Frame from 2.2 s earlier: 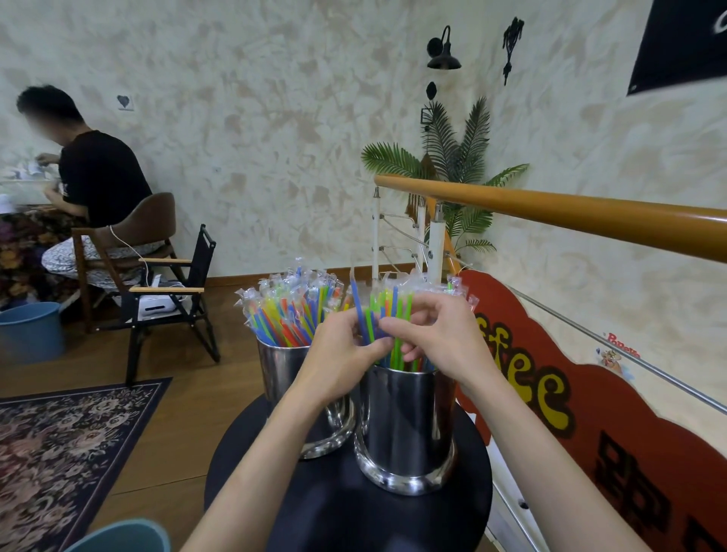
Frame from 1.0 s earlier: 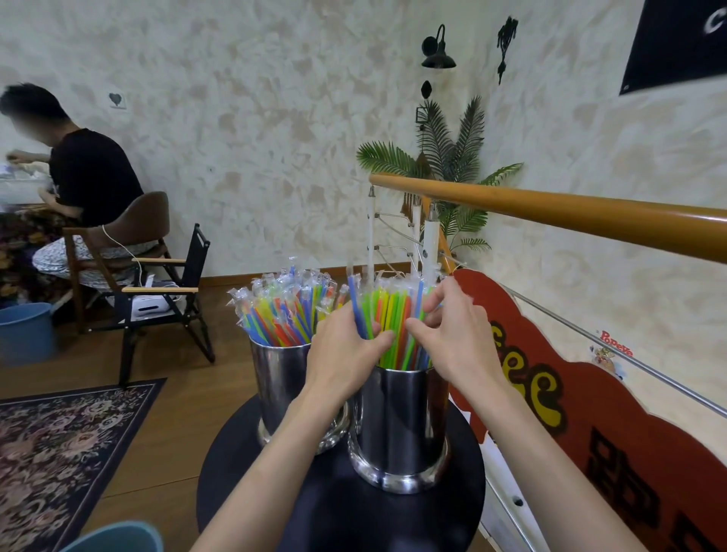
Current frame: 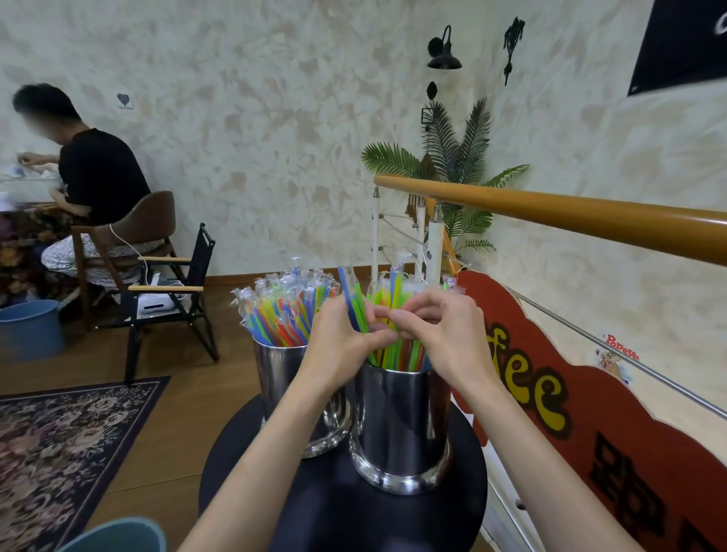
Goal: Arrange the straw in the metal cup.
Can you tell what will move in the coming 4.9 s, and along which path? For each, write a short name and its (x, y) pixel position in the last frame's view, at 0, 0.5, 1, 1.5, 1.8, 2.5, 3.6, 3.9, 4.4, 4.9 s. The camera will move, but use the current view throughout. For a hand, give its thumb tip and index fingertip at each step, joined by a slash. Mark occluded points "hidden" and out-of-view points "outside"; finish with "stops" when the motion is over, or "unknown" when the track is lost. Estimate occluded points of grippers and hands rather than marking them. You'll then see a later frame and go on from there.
yellow, green and blue straw bunch: (394, 311) (387, 307) (388, 311) (405, 286) (406, 240) (378, 297) hidden hidden hidden hidden
left hand: (389, 337)/(369, 328) (388, 327)/(362, 325) (373, 331)/(366, 321) (375, 314)/(359, 326) (375, 322)/(364, 333) (400, 301)/(377, 282) (393, 343)/(386, 319) (383, 333)/(381, 319) (379, 330)/(378, 323) (381, 326)/(384, 325)
right hand: (391, 312)/(401, 314) (407, 320)/(371, 303) (402, 330)/(374, 310) (423, 280)/(410, 267) (456, 202)/(452, 195) (371, 353)/(403, 362) (384, 317)/(389, 329) (396, 308)/(398, 326) (387, 315)/(401, 318) (389, 317)/(399, 318)

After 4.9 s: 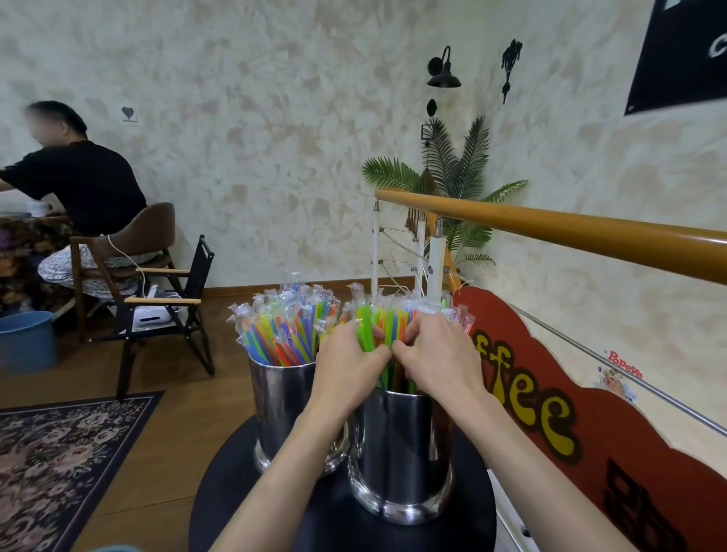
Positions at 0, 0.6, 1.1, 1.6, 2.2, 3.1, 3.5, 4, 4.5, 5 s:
green, yellow and orange straw bunch: hidden (398, 347) (404, 346) (408, 343) (400, 314) (413, 286) (407, 270) (403, 309) (370, 327) (376, 337)
left hand: (384, 346)/(388, 346) (396, 348)/(391, 349) (392, 366)/(387, 344) (400, 355)/(396, 347) (403, 353)/(401, 352) (403, 361)/(397, 345) (400, 375)/(394, 343) (405, 341)/(388, 312) (389, 324)/(388, 317) (397, 325)/(392, 331)
right hand: (393, 336)/(404, 338) (394, 347)/(405, 342) (395, 345)/(406, 355) (404, 332)/(397, 331) (398, 292)/(413, 278) (421, 284)/(409, 267) (426, 242)/(423, 232) (388, 347)/(413, 373) (388, 367)/(404, 371) (401, 341)/(426, 353)

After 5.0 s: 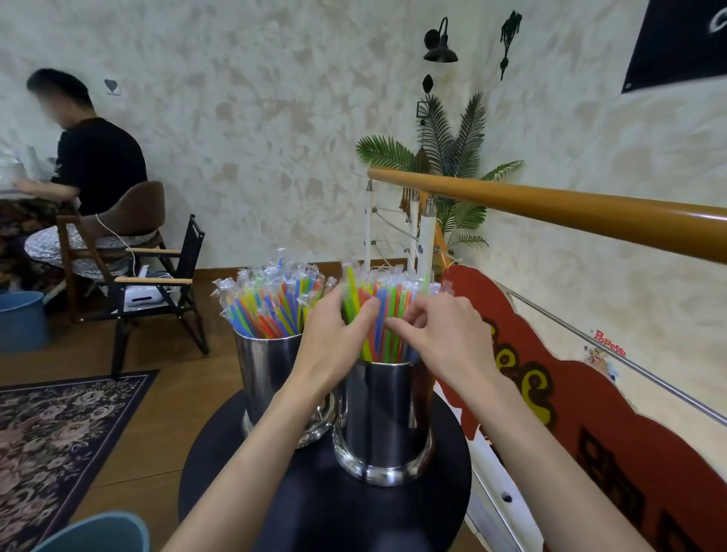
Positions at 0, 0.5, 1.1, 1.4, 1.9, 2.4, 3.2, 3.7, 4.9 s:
wrapped green straw: hidden hidden hidden (400, 329) (399, 321) (393, 324) (407, 268) (405, 235) (369, 297)
wrapped orange-red straw: hidden hidden hidden hidden hidden hidden (420, 258) (416, 246) (358, 295)
left hand: (378, 298)/(374, 304) (376, 338)/(375, 333) (378, 333)/(381, 326) (377, 331)/(381, 324) (397, 326)/(390, 318) (382, 321)/(383, 315) (375, 316)/(367, 317) stops
right hand: (383, 314)/(407, 326) (384, 311)/(394, 313) (399, 310)/(423, 321) (398, 315)/(413, 327) (391, 308)/(390, 301) (391, 311)/(377, 307) (428, 226)/(421, 208) (389, 301)/(411, 323) (374, 358)/(391, 352)

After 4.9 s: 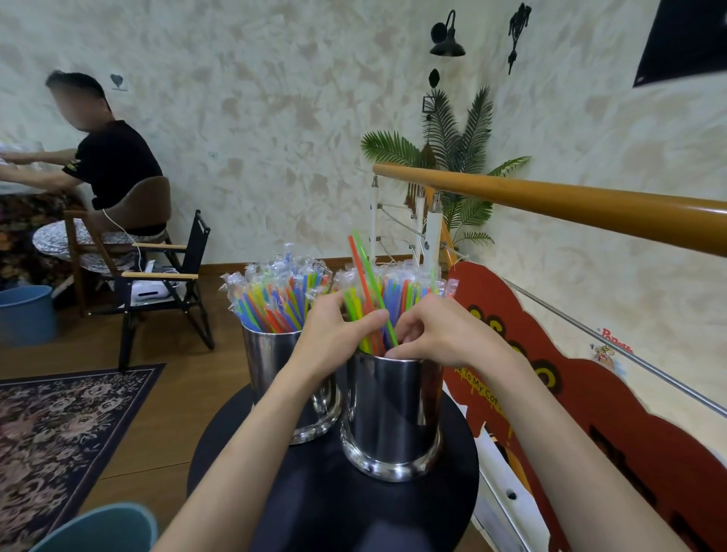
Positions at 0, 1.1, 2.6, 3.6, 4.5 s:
wrapped green straw: (377, 294) (388, 306) (416, 263) (381, 299) (378, 307)
right hand: (382, 354)/(399, 349) (389, 336)/(391, 325) (426, 250)/(419, 230) (383, 338)/(398, 351) (385, 311)/(400, 313)

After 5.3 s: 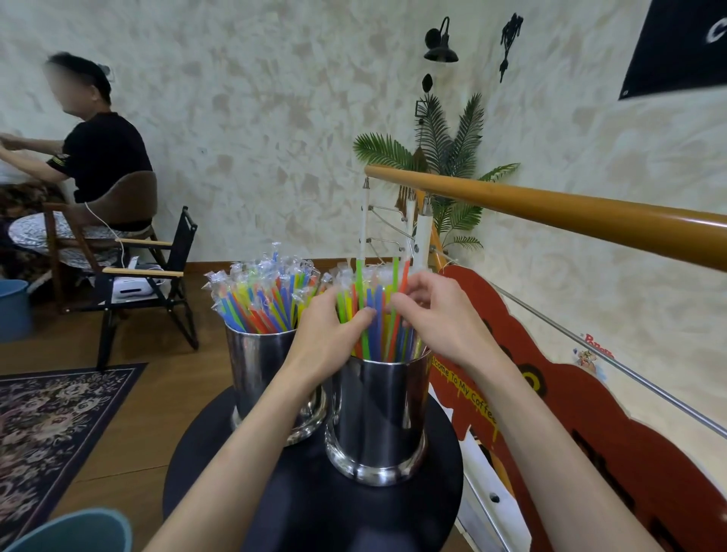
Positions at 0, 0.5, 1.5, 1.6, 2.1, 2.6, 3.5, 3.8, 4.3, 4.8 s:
green and orange straw pair: (398, 303) (399, 298) (389, 317) (389, 317) hidden hidden hidden hidden hidden hidden
blue, orange and green straw bunch: hidden hidden hidden hidden (387, 323) (389, 290) (378, 277) (358, 292) (355, 300) (358, 308)
left hand: (373, 304)/(373, 303) (372, 306)/(377, 304) (374, 308)/(366, 320) (374, 306)/(368, 315) (371, 309)/(369, 315) (370, 308)/(361, 304) (366, 314)/(367, 298) (378, 301)/(373, 297) (365, 327)/(366, 308) (380, 313)/(379, 310)
right hand: (392, 295)/(394, 296) (396, 289)/(384, 287) (395, 326)/(375, 322) (394, 329)/(373, 324) (395, 330)/(366, 323) (404, 294)/(377, 278) (371, 321)/(406, 351) (364, 347)/(394, 352) (376, 309)/(395, 308) (367, 336)/(371, 329)

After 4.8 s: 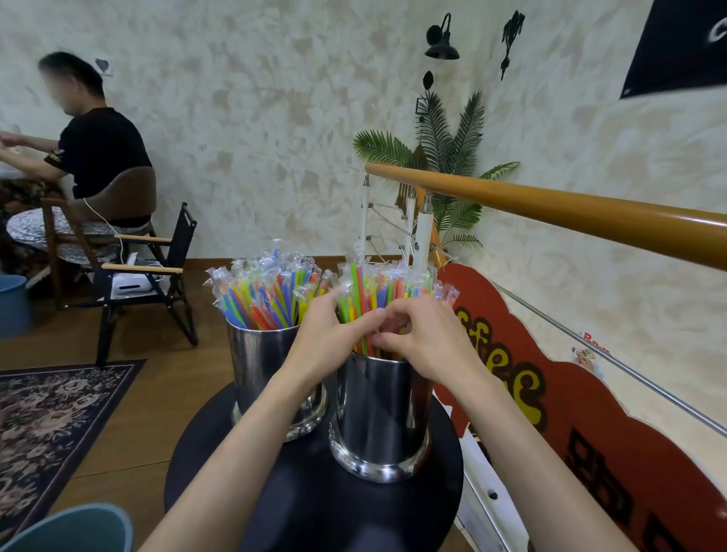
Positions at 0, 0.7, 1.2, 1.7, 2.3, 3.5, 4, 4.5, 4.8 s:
bunch of wrapped colorful straws: (353, 304) (353, 304) (351, 304) (355, 302) (358, 302) (362, 303) (372, 305) stops
wrapped orange-red straw: hidden (396, 295) (419, 269) (386, 294) (365, 306) (366, 300) (379, 304) stops
left hand: (382, 311)/(381, 307) (376, 314)/(375, 305) (376, 314)/(375, 312) (380, 314)/(377, 290) (379, 313)/(376, 294) (378, 312)/(380, 305) (404, 320)/(386, 299) (385, 317)/(386, 319) (390, 322)/(390, 315)
right hand: (369, 333)/(373, 326) (398, 289)/(385, 285) (429, 240)/(427, 215) (371, 334)/(395, 353) (441, 323)/(457, 334) (408, 323)/(421, 330) (405, 326)/(423, 330) (414, 320)/(422, 320) (403, 320)/(413, 322)

